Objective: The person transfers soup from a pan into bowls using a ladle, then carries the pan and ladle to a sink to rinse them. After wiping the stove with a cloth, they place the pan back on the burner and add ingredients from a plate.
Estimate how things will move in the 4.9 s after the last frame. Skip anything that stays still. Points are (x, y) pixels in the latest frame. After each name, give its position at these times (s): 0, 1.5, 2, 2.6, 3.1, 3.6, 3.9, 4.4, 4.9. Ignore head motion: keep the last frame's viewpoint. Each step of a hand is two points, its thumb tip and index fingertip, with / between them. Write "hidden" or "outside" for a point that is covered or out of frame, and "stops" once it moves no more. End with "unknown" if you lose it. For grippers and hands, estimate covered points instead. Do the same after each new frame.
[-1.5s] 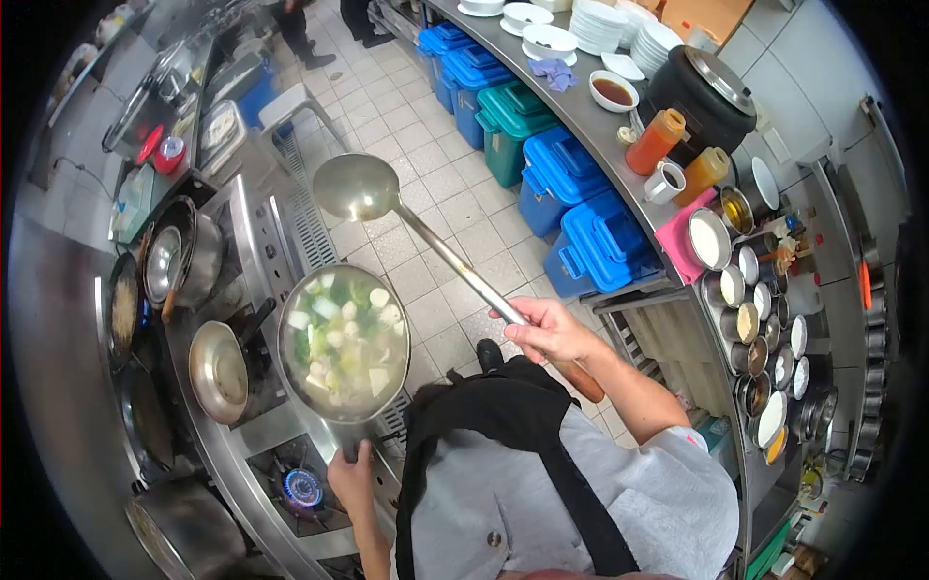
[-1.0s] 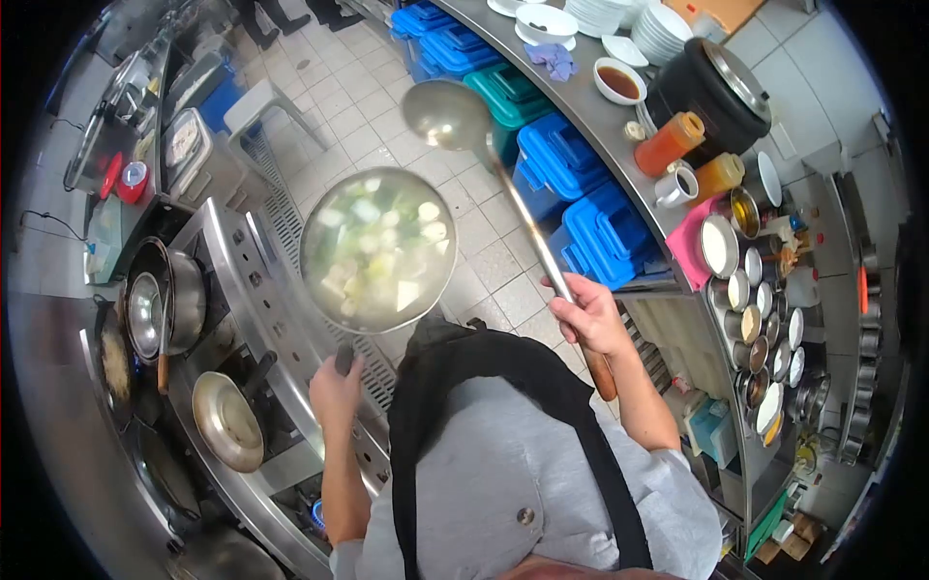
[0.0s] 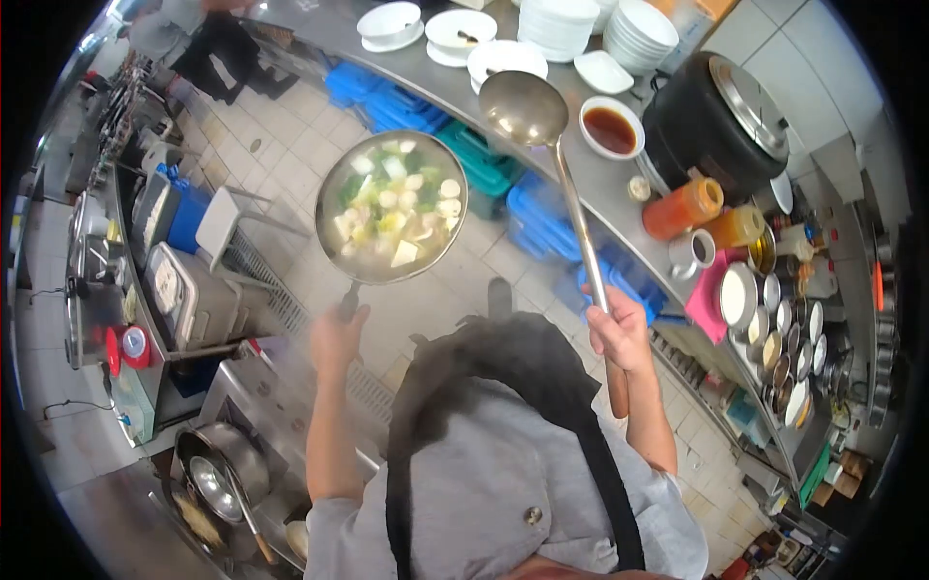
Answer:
metal frying pan with black handle: (392, 207) (394, 72) stops
steel ladle with wooden handle: (578, 225) (461, 81) (451, 88) (428, 76) (462, 49) (479, 49) (471, 40) (444, 84) (441, 88)
left hand: (365, 304)/(345, 305) (344, 120)/(331, 127) stops
right hand: (591, 306)/(584, 287) (460, 112)/(465, 111) (457, 113)/(461, 113) (444, 86)/(440, 100) (473, 56)/(463, 71) (474, 58)/(476, 67) (471, 58)/(473, 63) (454, 105)/(456, 106) (458, 106)/(457, 112)

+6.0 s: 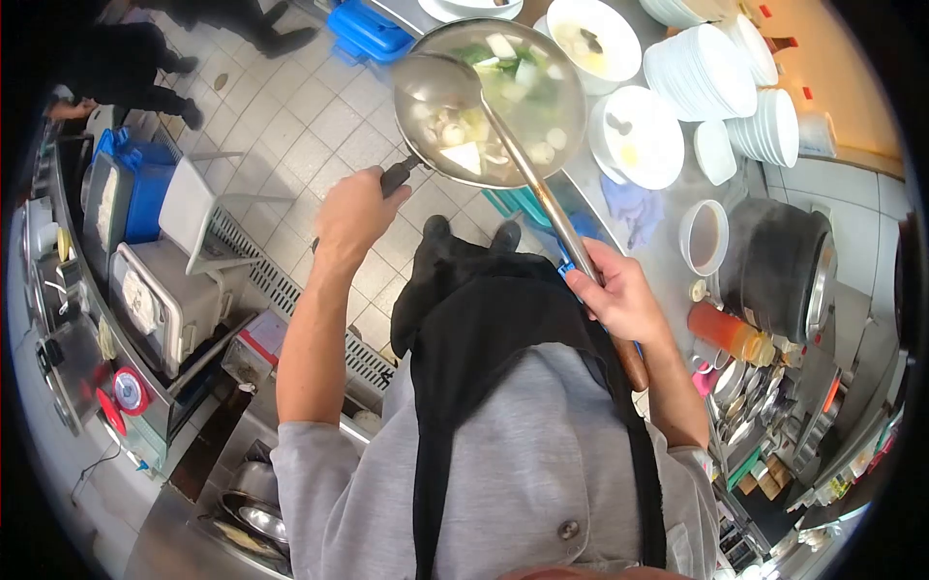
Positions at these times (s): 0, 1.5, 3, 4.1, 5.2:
steel ladle with wooden handle: (539, 193) (668, 160) (654, 212) (653, 211) (617, 236)
right hand: (569, 271)/(562, 243) (660, 190)/(654, 182) (688, 293)/(688, 258) (699, 288)/(690, 260) (670, 294)/(641, 293)

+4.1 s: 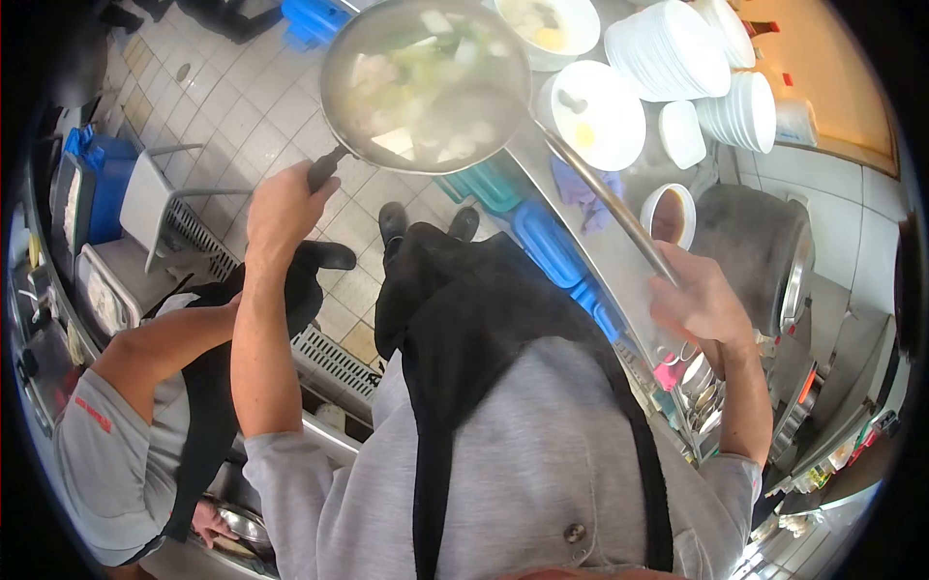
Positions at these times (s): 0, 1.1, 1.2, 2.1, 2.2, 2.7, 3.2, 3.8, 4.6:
steel ladle with wooden handle: (604, 196) (557, 225) (559, 219) (658, 239) (653, 216) (497, 143) (504, 170) (482, 201) (526, 196)
right hand: (657, 283)/(647, 251) (620, 291)/(587, 288) (628, 295)/(592, 289) (634, 307)/(634, 285) (631, 307)/(630, 280) (514, 225)/(509, 208) (538, 233)/(511, 224) (510, 283)/(501, 268) (578, 275)/(542, 266)

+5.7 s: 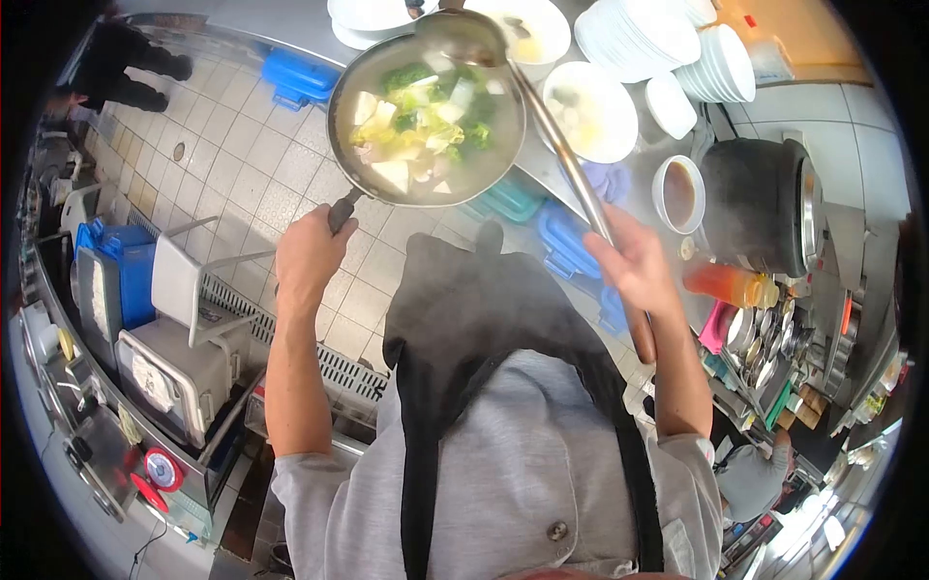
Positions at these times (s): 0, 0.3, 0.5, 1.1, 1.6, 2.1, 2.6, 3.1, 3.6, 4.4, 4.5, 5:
steel ladle with wooden handle: (569, 162) (537, 166) (533, 172) (561, 187) (588, 168) (613, 127) (618, 149) (540, 160) (554, 167) (566, 184) (568, 190) (609, 164)
right hand: (591, 236)/(583, 208) (560, 217)/(551, 205) (560, 225)/(549, 213) (593, 214)/(564, 215) (633, 216)/(597, 213) (619, 128)/(603, 131) (628, 218)/(621, 198) (550, 205)/(542, 195) (567, 202)/(554, 195) (591, 194)/(560, 199) (595, 204)/(565, 208) (649, 200)/(606, 190)

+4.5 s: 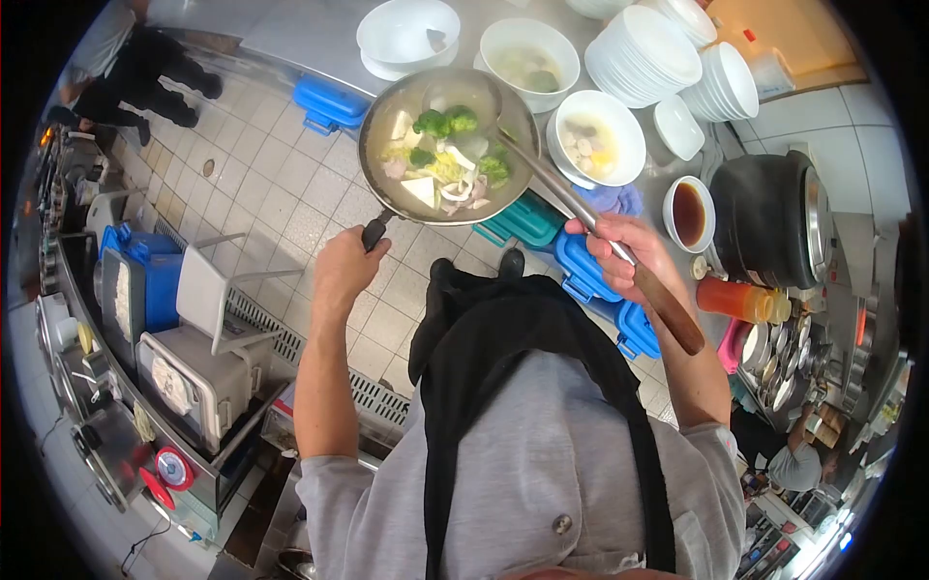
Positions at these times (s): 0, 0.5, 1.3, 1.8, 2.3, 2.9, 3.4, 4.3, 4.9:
steel ladle with wooden handle: (576, 209) (612, 183) (627, 173) (577, 239) (580, 250) (587, 245) (654, 220) (597, 203) (534, 202)
left hand: (387, 239)/(366, 245) (388, 239)/(366, 244) (395, 244)/(372, 249) (412, 253)/(386, 259) (408, 250)/(385, 253) (400, 247)/(377, 252) (397, 241)/(372, 250) (382, 233)/(358, 239) (380, 233)/(356, 240)
right hand: (601, 220)/(575, 225) (649, 214)/(610, 207) (643, 238)/(634, 225) (594, 296)/(587, 289) (615, 280)/(587, 292) (606, 297)/(588, 289) (688, 298)/(658, 284) (614, 283)/(607, 259) (557, 263)/(556, 234)

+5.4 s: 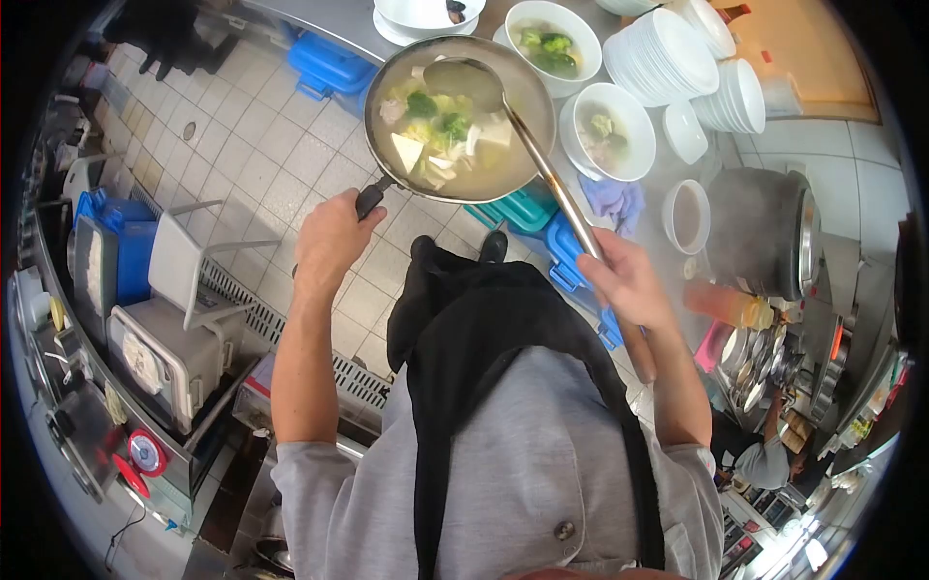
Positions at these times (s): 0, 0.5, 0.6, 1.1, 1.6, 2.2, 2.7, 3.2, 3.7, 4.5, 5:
steel ladle with wooden handle: (560, 196) (551, 191) (547, 201) (559, 217) (593, 213) (664, 221) (674, 251) (615, 226) (561, 232) (547, 242) (588, 241)
right hand: (581, 259)/(573, 240) (568, 253)/(562, 238) (566, 255)/(561, 245) (591, 249)/(567, 252) (626, 252)/(594, 251) (694, 284)/(661, 269) (676, 284)/(659, 274) (635, 300)/(621, 280) (583, 300)/(575, 280) (576, 287)/(558, 280) (618, 301)/(594, 292)

